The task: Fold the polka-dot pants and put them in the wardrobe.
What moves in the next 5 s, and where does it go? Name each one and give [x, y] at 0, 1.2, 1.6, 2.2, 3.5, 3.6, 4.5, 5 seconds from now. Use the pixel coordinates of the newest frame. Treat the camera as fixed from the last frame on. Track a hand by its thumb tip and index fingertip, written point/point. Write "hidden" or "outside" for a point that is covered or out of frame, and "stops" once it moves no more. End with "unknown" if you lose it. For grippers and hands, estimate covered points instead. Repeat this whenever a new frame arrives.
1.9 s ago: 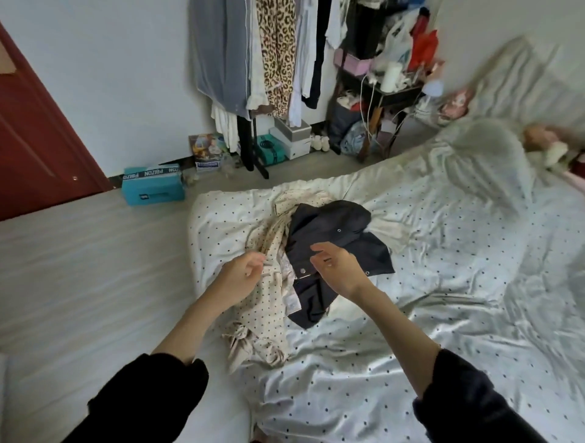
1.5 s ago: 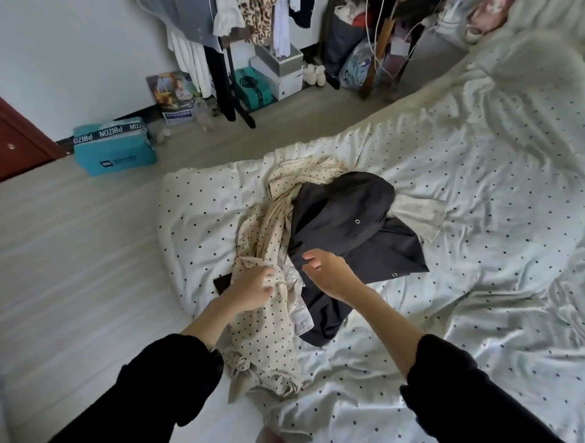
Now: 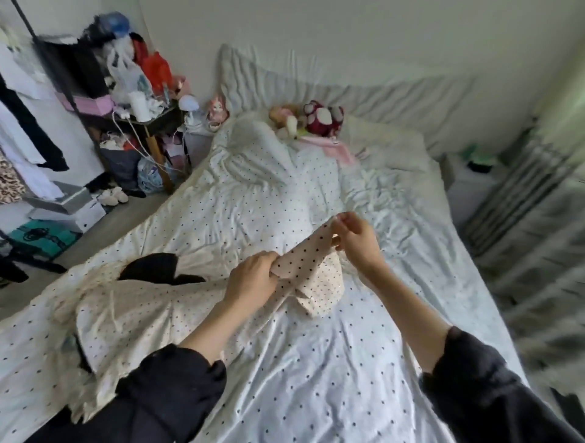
beige polka-dot pants: [183, 306] [359, 320] [356, 312] [342, 317] [391, 255] [400, 257] [381, 233] [408, 271]
left hand: [277, 271]/[282, 261] [294, 353]/[334, 332] [338, 317]/[340, 315] [348, 371]/[349, 348] [399, 151]/[417, 134] [405, 138]/[430, 135] [416, 83]/[417, 94] [376, 201]/[364, 192]
right hand: [335, 220]/[331, 227] [352, 369]/[350, 352] [341, 344]/[349, 319] [391, 353]/[398, 345] [524, 175]/[511, 194] [525, 176]/[506, 206] [517, 168]/[503, 178] [532, 172]/[531, 182]

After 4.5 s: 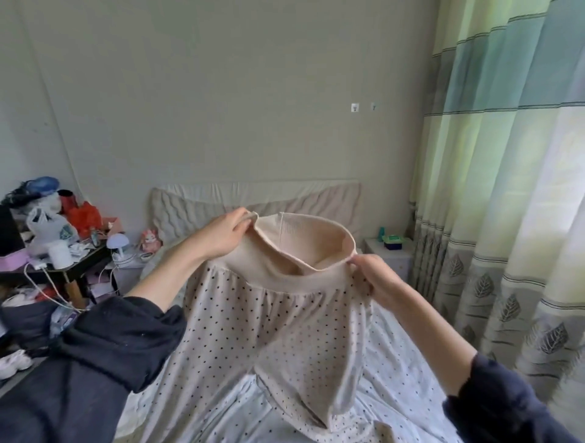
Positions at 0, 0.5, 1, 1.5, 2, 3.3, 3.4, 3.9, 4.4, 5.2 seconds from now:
beige polka-dot pants: [270, 343] [301, 377] [285, 348] [317, 226] [331, 165] outside outside outside outside outside
left hand: [248, 221]/[253, 227] [242, 318]/[233, 311] [223, 281]/[209, 277] [269, 124]/[256, 131] [276, 82]/[274, 80] outside outside outside outside outside
right hand: [343, 264]/[338, 273] [349, 266]/[358, 271] [354, 240]/[366, 246] [392, 121]/[390, 119] [400, 62]/[393, 56] outside outside outside outside outside

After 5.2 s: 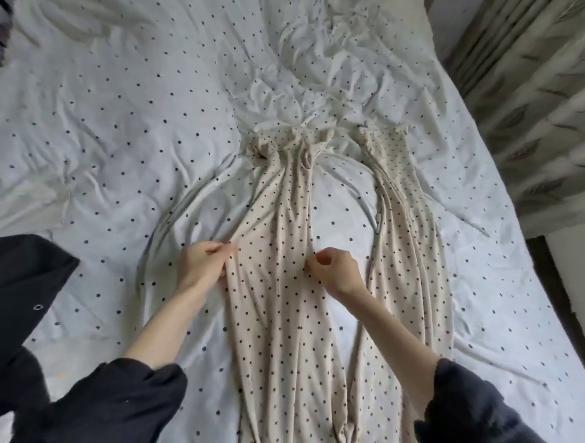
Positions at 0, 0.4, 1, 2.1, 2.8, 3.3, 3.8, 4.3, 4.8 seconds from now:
beige polka-dot pants: [306, 352] [294, 311] [281, 235] [395, 250] [406, 220] [394, 255] [397, 308] [394, 362] [327, 361]
left hand: [230, 244]/[233, 250] [225, 201]/[227, 201] [249, 128]/[254, 138] [381, 161]/[375, 167] [368, 106]/[363, 114] [370, 159]/[355, 149] [377, 206]/[362, 220] [318, 255]/[317, 232] [236, 303]/[230, 315]
right hand: [314, 258]/[313, 267] [315, 207]/[317, 216] [303, 119]/[304, 118] [460, 190]/[458, 184] [473, 119]/[469, 127] [443, 180]/[442, 202] [444, 243]/[459, 250] [436, 292]/[449, 272] [282, 405]/[282, 398]

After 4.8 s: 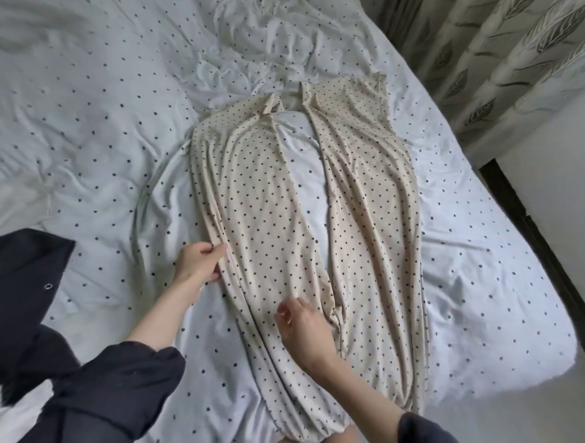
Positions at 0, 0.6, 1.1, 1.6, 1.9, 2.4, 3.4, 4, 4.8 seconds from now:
beige polka-dot pants: [311, 274] [346, 261] [367, 257] [352, 237] [357, 241] [365, 259] [364, 263] [347, 223] [361, 172]
left hand: [223, 243]/[221, 253] [278, 199]/[273, 209] [395, 214]/[398, 209] [361, 301]/[363, 299] [344, 347]/[344, 344] [348, 381]/[345, 392] [317, 246]/[313, 227] [259, 127]/[253, 129] [378, 97]/[385, 87]
right hand: [278, 308]/[278, 306] [323, 324]/[321, 341] [423, 303]/[421, 317] [420, 375]/[419, 377] [402, 369]/[418, 394] [416, 425]/[414, 424] [410, 256]/[406, 249] [312, 164]/[304, 137] [395, 127]/[397, 141]

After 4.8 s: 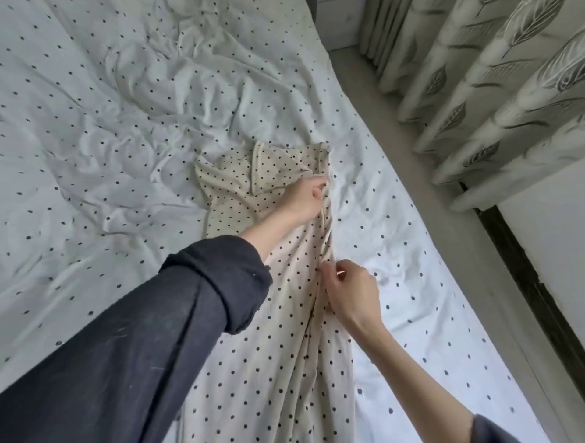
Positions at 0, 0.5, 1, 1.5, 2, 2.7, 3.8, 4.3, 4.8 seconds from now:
beige polka-dot pants: [279, 324] [273, 372] [276, 426] outside outside outside outside outside [283, 402]
left hand: [311, 196]/[324, 176] [272, 284]/[283, 269] outside/[262, 433] outside outside outside outside outside outside
right hand: [328, 258]/[330, 284] [324, 317]/[327, 330] outside outside outside outside outside outside outside

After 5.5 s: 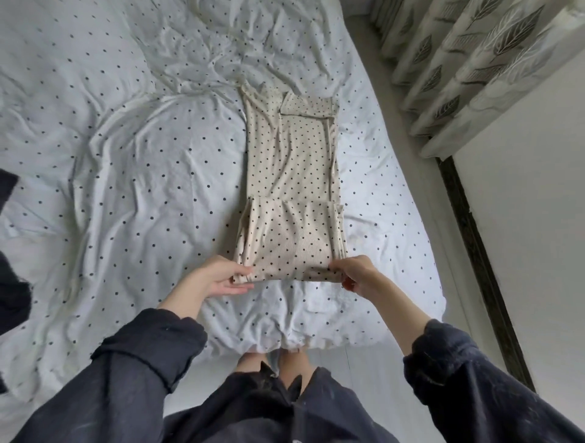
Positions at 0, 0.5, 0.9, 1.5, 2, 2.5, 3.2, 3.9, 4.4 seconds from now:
beige polka-dot pants: [292, 192] [299, 198] [300, 180] [300, 196] [294, 244] [300, 239] [293, 240] [303, 208] [299, 201]
left hand: [255, 276]/[251, 273] [257, 246]/[255, 246] [260, 234]/[248, 235] [272, 249]/[255, 253] [253, 242]/[260, 240] [317, 186]/[310, 187] [257, 302]/[241, 303] [264, 183]/[268, 190] [264, 194]/[257, 197]
right hand: [330, 272]/[336, 271] [346, 256]/[349, 256] [344, 229]/[350, 233] [326, 246]/[334, 252] [343, 244]/[347, 236] [346, 260]/[350, 258] [317, 303]/[321, 312] [356, 201]/[354, 210] [338, 205]/[347, 216]

